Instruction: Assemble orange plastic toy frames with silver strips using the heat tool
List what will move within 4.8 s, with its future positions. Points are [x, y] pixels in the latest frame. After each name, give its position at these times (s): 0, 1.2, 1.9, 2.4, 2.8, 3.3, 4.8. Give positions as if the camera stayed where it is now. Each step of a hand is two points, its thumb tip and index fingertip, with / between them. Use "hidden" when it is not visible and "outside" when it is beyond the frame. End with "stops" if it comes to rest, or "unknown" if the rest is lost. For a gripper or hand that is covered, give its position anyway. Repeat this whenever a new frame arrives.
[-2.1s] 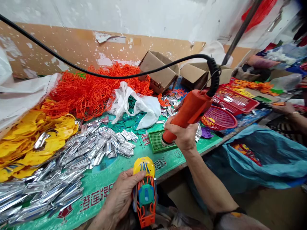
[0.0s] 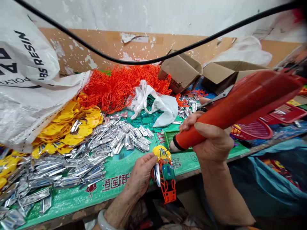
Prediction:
orange electric screwdriver: [235, 109] [216, 109] [231, 112] [241, 112] [240, 113] [246, 110] [235, 107]
orange toy car frame with yellow hood: [166, 172] [163, 164] [170, 165] [168, 163] [166, 163] [167, 162] [165, 142]
left hand: [163, 156]/[165, 157] [161, 150]/[162, 150] [168, 149]/[168, 149] [167, 151]/[168, 151] [166, 151]/[167, 152] [168, 149]/[168, 153] [165, 132]/[169, 128]
right hand: [194, 123]/[202, 114] [183, 123]/[188, 110] [193, 123]/[201, 113] [198, 128]/[207, 110] [205, 131]/[212, 115] [208, 128]/[217, 113] [203, 112]/[207, 114]

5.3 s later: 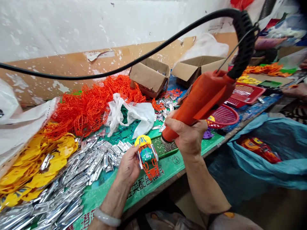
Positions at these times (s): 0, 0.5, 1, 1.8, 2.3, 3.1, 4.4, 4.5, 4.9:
orange electric screwdriver: [199, 104] [189, 115] [177, 120] [178, 121] [176, 124] [182, 113] [178, 122] stops
orange toy car frame with yellow hood: [147, 157] [148, 178] [149, 181] [150, 182] [149, 182] [147, 163] [140, 189] stops
left hand: [141, 146]/[142, 144] [144, 164]/[144, 160] [143, 166]/[144, 163] [144, 164]/[146, 165] [143, 164]/[145, 166] [142, 149]/[147, 145] [141, 173]/[139, 173] stops
right hand: [166, 118]/[174, 119] [156, 135]/[162, 133] [147, 141]/[154, 135] [149, 143]/[157, 129] [149, 145]/[157, 129] [155, 127]/[160, 128] [158, 134]/[163, 133] stops

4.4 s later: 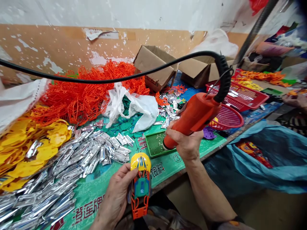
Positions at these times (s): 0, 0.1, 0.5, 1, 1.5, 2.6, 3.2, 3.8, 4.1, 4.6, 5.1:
orange electric screwdriver: [192, 119] [191, 119] [191, 119] [189, 122] [213, 110] [180, 124] [178, 119] [177, 121] [178, 121] [185, 124] [189, 124]
left hand: [142, 169]/[139, 169] [142, 169]/[139, 169] [141, 168]/[139, 167] [139, 168]/[137, 167] [140, 167]/[140, 164] [138, 166]/[139, 166] [132, 164]/[131, 162] [140, 171]/[142, 169] [140, 171]/[142, 172] [142, 172]/[142, 174] [138, 166]/[134, 160]
right hand: [167, 130]/[172, 129] [166, 130]/[171, 129] [166, 129]/[171, 129] [165, 130]/[172, 131] [173, 125]/[180, 125] [147, 143]/[154, 135] [152, 136]/[157, 115] [156, 140]/[159, 123] [156, 142]/[159, 128] [154, 151]/[159, 132] [155, 142]/[164, 125]

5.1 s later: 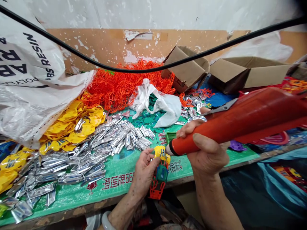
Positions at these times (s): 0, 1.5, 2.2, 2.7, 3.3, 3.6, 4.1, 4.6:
orange toy car frame with yellow hood: [160, 172] [160, 174] [159, 172] [157, 173] [154, 175] [149, 180] [135, 193] outside
left hand: [161, 156]/[155, 151] [162, 157]/[159, 159] [162, 159]/[161, 152] [159, 161]/[160, 151] [156, 163]/[157, 157] [147, 170]/[148, 163] [128, 181]/[130, 173] [96, 216]/[105, 208]
right hand: [192, 134]/[204, 119] [176, 138]/[182, 134] [174, 136]/[178, 132] [171, 141]/[179, 133] [177, 140]/[186, 128] [188, 122]/[194, 120] [186, 117]/[204, 102] [114, 197]/[117, 176]

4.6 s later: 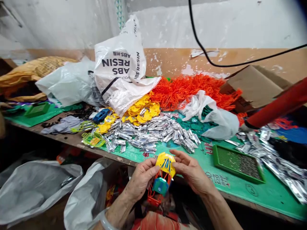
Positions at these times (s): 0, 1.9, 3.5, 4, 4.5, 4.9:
bare orange toy car frame: hidden hidden [171, 113] [189, 155] [186, 155] [176, 153]
teal plastic roof piece: hidden hidden hidden hidden [193, 163] [183, 154]
left hand: [162, 166]/[162, 167] [149, 158]/[151, 162] [174, 117]/[176, 116] [183, 149]/[178, 133] [182, 144]/[192, 150] [171, 139]/[183, 146]
right hand: [173, 163]/[170, 153] [168, 150]/[164, 147] [197, 120]/[193, 119] [193, 154]/[190, 149] [193, 153]/[193, 150] [186, 159]/[181, 150]

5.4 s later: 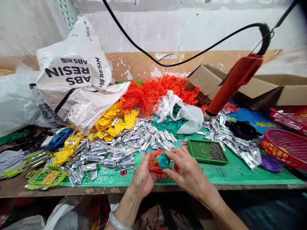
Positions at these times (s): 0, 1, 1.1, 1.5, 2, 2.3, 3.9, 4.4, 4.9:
bare orange toy car frame: [160, 164] [155, 163] [156, 162] [159, 162] [165, 161] [176, 167] hidden hidden [181, 168]
teal plastic roof piece: [164, 162] [162, 165] [162, 164] [162, 163] [169, 164] [179, 170] hidden hidden [183, 169]
green screw tray: [208, 151] [208, 151] [208, 151] [208, 151] [208, 151] [208, 151] [203, 147] [202, 153] [199, 154]
left hand: [151, 150]/[163, 154] [167, 168]/[166, 157] [167, 168]/[166, 157] [167, 166]/[165, 156] [174, 165]/[170, 157] [187, 172]/[181, 159] unknown
right hand: [166, 167]/[162, 155] [167, 172]/[165, 169] [167, 172]/[163, 166] [167, 173]/[163, 159] [172, 175]/[171, 161] [265, 107]/[289, 99] [212, 141]/[212, 146] [217, 164]/[211, 148] [203, 140]/[203, 141]

